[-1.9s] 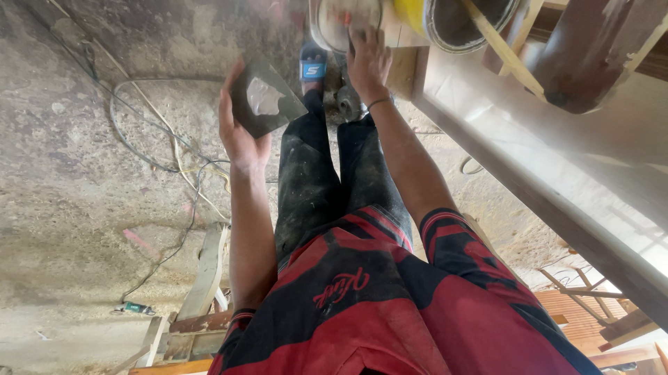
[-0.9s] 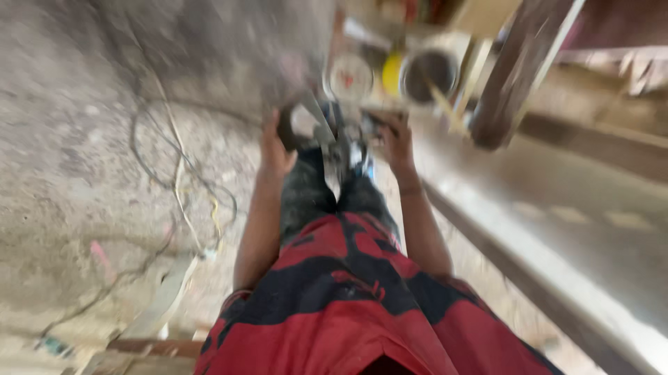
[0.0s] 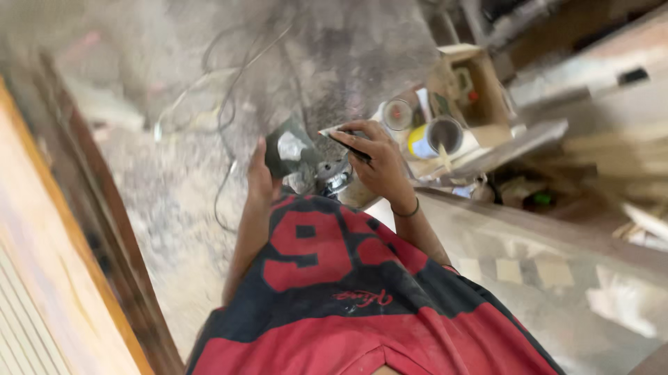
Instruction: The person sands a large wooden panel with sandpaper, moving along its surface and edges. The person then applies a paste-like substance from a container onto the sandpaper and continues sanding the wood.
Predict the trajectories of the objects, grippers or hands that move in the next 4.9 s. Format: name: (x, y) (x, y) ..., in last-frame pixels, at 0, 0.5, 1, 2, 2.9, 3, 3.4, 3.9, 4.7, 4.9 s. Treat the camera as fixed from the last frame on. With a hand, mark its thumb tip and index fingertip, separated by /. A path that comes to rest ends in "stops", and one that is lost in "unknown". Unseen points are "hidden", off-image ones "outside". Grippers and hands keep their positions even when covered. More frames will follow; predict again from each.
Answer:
large metal putty plate: (290, 149) (137, 274) (76, 355) (15, 337) (17, 370) (23, 363) outside outside (24, 374) outside
small metal putty scraper: (344, 143) (135, 280) outside outside outside outside outside outside outside outside
left hand: (260, 143)/(278, 136) (101, 282)/(122, 255) (45, 371)/(67, 348) outside/(24, 340) outside/(15, 367) outside/(32, 365) outside outside outside/(29, 374) outside
right hand: (353, 154)/(336, 133) (155, 294)/(115, 292) outside (5, 346)/outside outside outside outside outside outside outside

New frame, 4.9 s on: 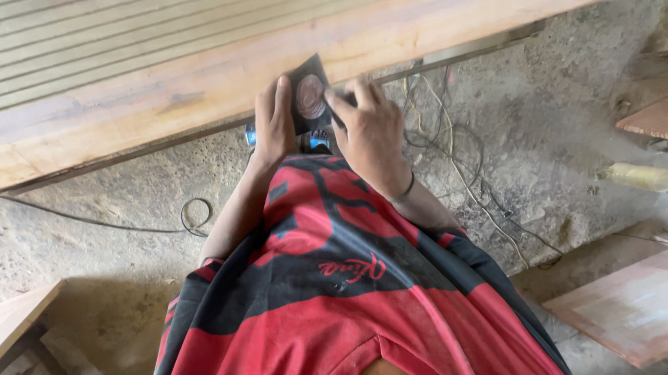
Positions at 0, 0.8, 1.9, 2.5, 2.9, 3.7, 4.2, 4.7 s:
large metal putty plate: (308, 95) (319, 90) (304, 98) (317, 104) (317, 110) (245, 189) (114, 283) (56, 315)
small metal putty scraper: (342, 106) (357, 111) (342, 123) (352, 109) (343, 137) (276, 220) (125, 304) (36, 343)
left hand: (281, 78)/(297, 72) (296, 74)/(310, 71) (279, 88)/(301, 87) (292, 97)/(299, 82) (294, 101)/(306, 98) (215, 198)/(229, 174) (81, 297)/(98, 268) (30, 334)/(44, 306)
right hand: (326, 126)/(318, 100) (343, 124)/(335, 101) (330, 135)/(322, 112) (337, 125)/(328, 102) (338, 146)/(326, 126) (279, 226)/(257, 220) (139, 305)/(109, 307) (55, 342)/(20, 350)

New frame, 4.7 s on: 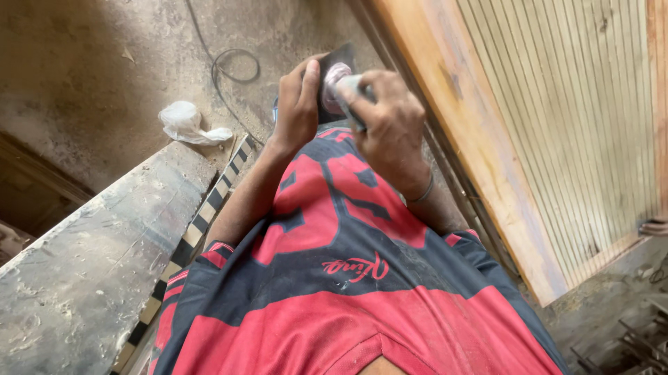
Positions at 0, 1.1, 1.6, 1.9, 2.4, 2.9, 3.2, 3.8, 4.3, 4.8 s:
large metal putty plate: (334, 81) outside outside outside outside outside outside outside outside outside
small metal putty scraper: (353, 99) outside outside outside outside hidden hidden outside outside outside
left hand: (311, 62)/(329, 60) outside outside outside outside outside outside unknown
right hand: (353, 115)/(343, 86) outside outside outside outside unknown

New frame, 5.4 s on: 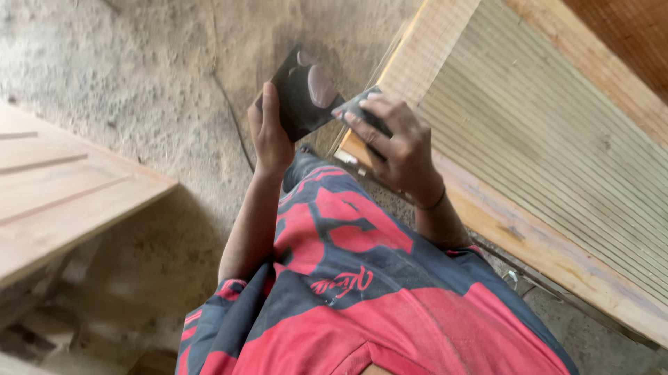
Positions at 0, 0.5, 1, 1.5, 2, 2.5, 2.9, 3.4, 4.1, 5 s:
large metal putty plate: (302, 94) outside outside outside outside outside outside stops
small metal putty scraper: (361, 114) (395, 14) (431, 96) (416, 115) (426, 110) (421, 119) (436, 114) (432, 108) stops
left hand: (264, 85)/(289, 78) outside outside outside outside outside outside outside outside outside
right hand: (361, 137)/(349, 118) (377, 35)/(376, 4) (434, 107)/(442, 101) (420, 124)/(426, 109) (416, 120)/(422, 100) (418, 130)/(415, 111) (433, 120)/(431, 107) (437, 116)/(436, 104) (416, 121)/(424, 100) (425, 112)/(424, 99)

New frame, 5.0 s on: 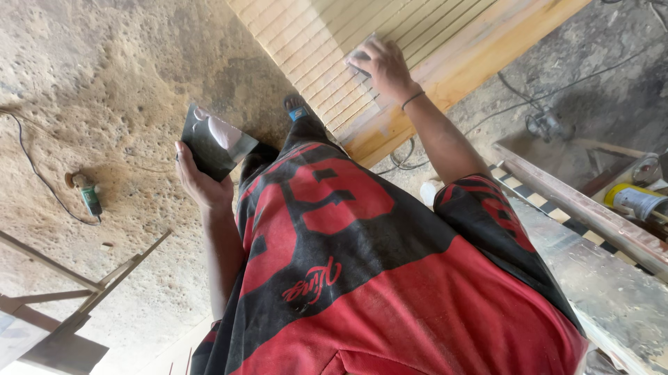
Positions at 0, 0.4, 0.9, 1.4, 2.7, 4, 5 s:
large metal putty plate: (215, 142) (223, 134) (271, 99) (223, 114) (202, 143) (216, 141) (210, 138)
small metal putty scraper: (360, 60) (363, 61) (311, 133) (284, 122) (354, 53) (356, 57) (351, 43)
left hand: (180, 151)/(185, 136) (181, 139)/(199, 124) (223, 97)/(244, 96) (175, 122)/(197, 109) (161, 158)/(172, 148) (176, 155)/(186, 146) (169, 150)/(180, 141)
right hand: (366, 67)/(351, 62) (374, 60)/(356, 55) (321, 137)/(303, 123) (298, 147)/(269, 133) (355, 69)/(339, 56) (361, 68)/(346, 60) (349, 56)/(336, 45)

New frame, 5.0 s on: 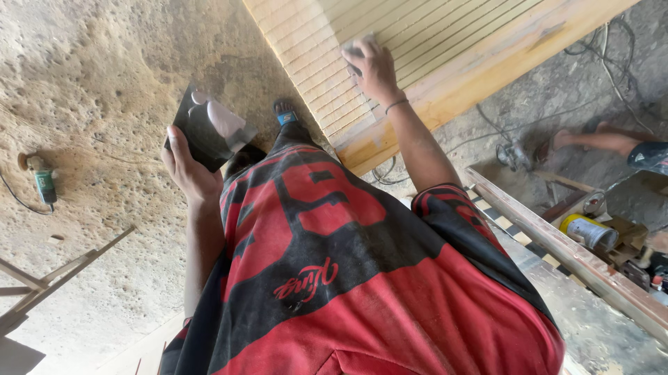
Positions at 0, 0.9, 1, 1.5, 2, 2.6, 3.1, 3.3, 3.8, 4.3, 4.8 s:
large metal putty plate: (211, 127) (249, 105) (262, 99) (228, 98) (194, 114) (192, 113) (177, 98) (211, 101) (177, 109) (156, 108) (179, 140)
small metal putty scraper: (356, 54) (348, 73) (339, 92) (296, 105) (261, 118) (241, 133) (261, 126) (242, 137) (263, 107) (347, 50) (351, 44)
left hand: (167, 134)/(177, 126) (201, 101)/(224, 88) (213, 95)/(230, 85) (171, 101)/(192, 85) (145, 117)/(183, 122) (148, 115)/(181, 127) (117, 121)/(128, 97) (156, 118)/(176, 96) (124, 121)/(162, 121) (151, 129)/(120, 121) (134, 154)/(144, 145)
right hand: (352, 66)/(342, 54) (365, 81)/(353, 58) (352, 99)/(342, 72) (308, 132)/(281, 112) (272, 150)/(236, 136) (245, 169)/(222, 152) (282, 130)/(252, 117) (262, 146)/(237, 143) (278, 135)/(241, 127) (344, 44)/(327, 42) (353, 54)/(339, 42)

